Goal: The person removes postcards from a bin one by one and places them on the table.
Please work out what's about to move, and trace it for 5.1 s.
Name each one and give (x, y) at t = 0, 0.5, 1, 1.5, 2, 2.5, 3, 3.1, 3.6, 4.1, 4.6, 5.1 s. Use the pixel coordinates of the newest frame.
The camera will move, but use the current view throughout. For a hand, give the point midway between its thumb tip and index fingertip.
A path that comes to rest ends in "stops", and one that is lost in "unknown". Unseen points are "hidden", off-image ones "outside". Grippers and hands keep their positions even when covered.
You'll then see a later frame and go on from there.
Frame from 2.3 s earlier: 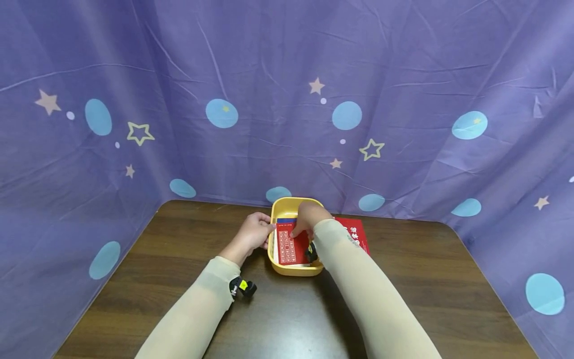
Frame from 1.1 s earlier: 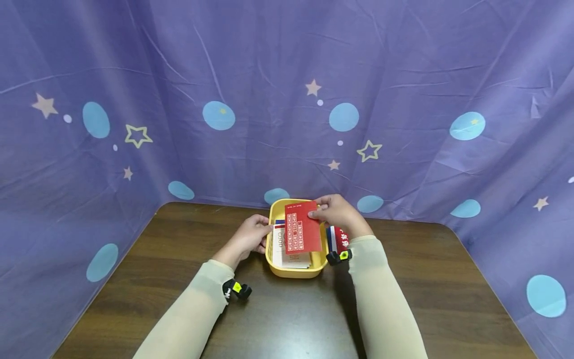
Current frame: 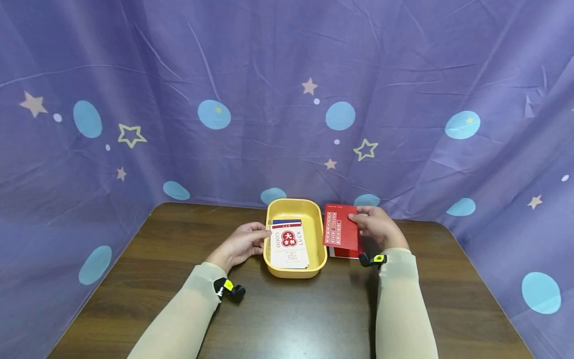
red postcard with white text: (341, 226) (360, 233) (352, 237) (350, 240) (349, 246) (342, 247) stops
white postcard with red Good Luck emblem: (289, 245) (289, 245) (289, 245) (289, 245) (289, 245) (289, 245) (289, 245) (289, 245) (289, 245) (289, 247) (290, 239) (305, 226)
right hand: (343, 213) (361, 221) (353, 225) (354, 228) (354, 229) (347, 219) (295, 211) (290, 213) (288, 226) (286, 236) (291, 222) (311, 213)

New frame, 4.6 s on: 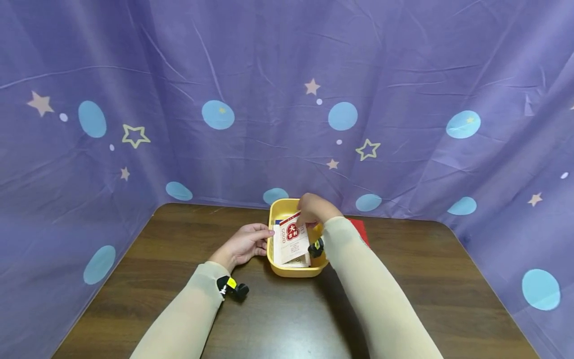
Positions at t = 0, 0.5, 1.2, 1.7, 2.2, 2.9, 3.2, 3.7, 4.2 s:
white postcard with red Good Luck emblem: (293, 238) (309, 225) (347, 221) (360, 227) (360, 234) (359, 238) stops
right hand: (294, 222) (314, 213) (350, 208) (363, 213) (361, 223) (359, 228) (358, 228) (354, 216) (318, 211)

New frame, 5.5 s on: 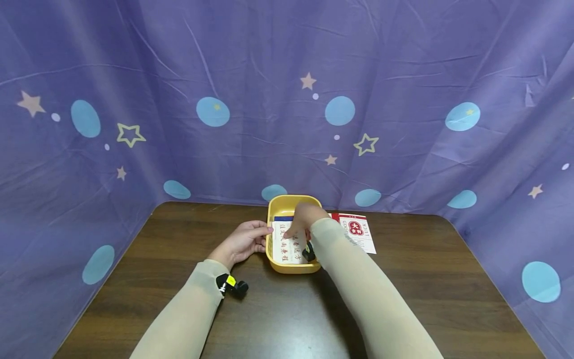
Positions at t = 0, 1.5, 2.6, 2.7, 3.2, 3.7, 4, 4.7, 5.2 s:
white postcard with orange calligraphy: (291, 243) (339, 214) (362, 230) (360, 230) (360, 232) stops
right hand: (285, 236) (337, 202) (363, 220) (362, 220) (362, 224) (363, 227) (363, 224) (338, 207) (303, 206)

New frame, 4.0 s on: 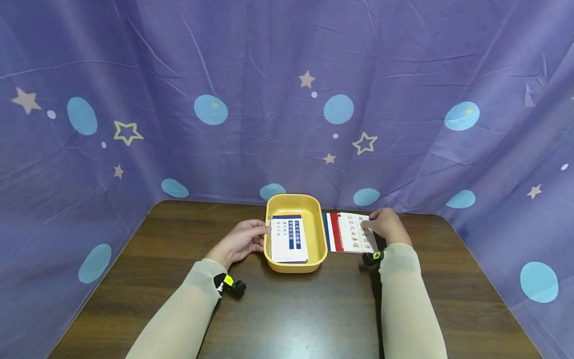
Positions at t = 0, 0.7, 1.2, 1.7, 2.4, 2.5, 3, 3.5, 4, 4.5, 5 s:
white postcard with blue text bars: (289, 239) (289, 239) (289, 239) (289, 239) (289, 238) (289, 237) (296, 231) (310, 217) (341, 216) (364, 221) (368, 229)
right hand: (362, 223) (336, 206) (302, 205) (289, 219) (286, 226) (288, 224) (290, 211) (310, 200) (342, 200) (366, 207) (370, 216)

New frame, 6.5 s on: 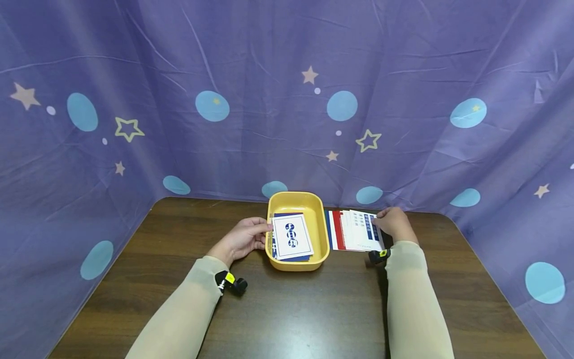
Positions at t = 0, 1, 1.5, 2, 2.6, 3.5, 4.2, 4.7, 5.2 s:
white postcard with blue emblem and border: (291, 236) (291, 236) (291, 236) (291, 236) (290, 234) (314, 211) (355, 200) (375, 215) (373, 227)
right hand: (370, 222) (321, 201) (294, 204) (291, 219) (292, 217) (320, 200) (359, 189) (381, 201) (377, 215)

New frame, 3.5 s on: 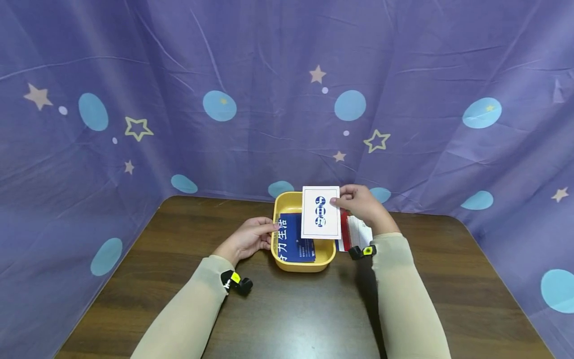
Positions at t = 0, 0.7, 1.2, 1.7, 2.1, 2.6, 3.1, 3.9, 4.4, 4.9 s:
white postcard with blue emblem and border: (320, 212) (362, 202) (383, 218) (381, 229) (379, 231) (379, 232) stops
right hand: (327, 200) (367, 189) (389, 202) (385, 216) (383, 225) (383, 227) (383, 213) (332, 202) (304, 204) (292, 221)

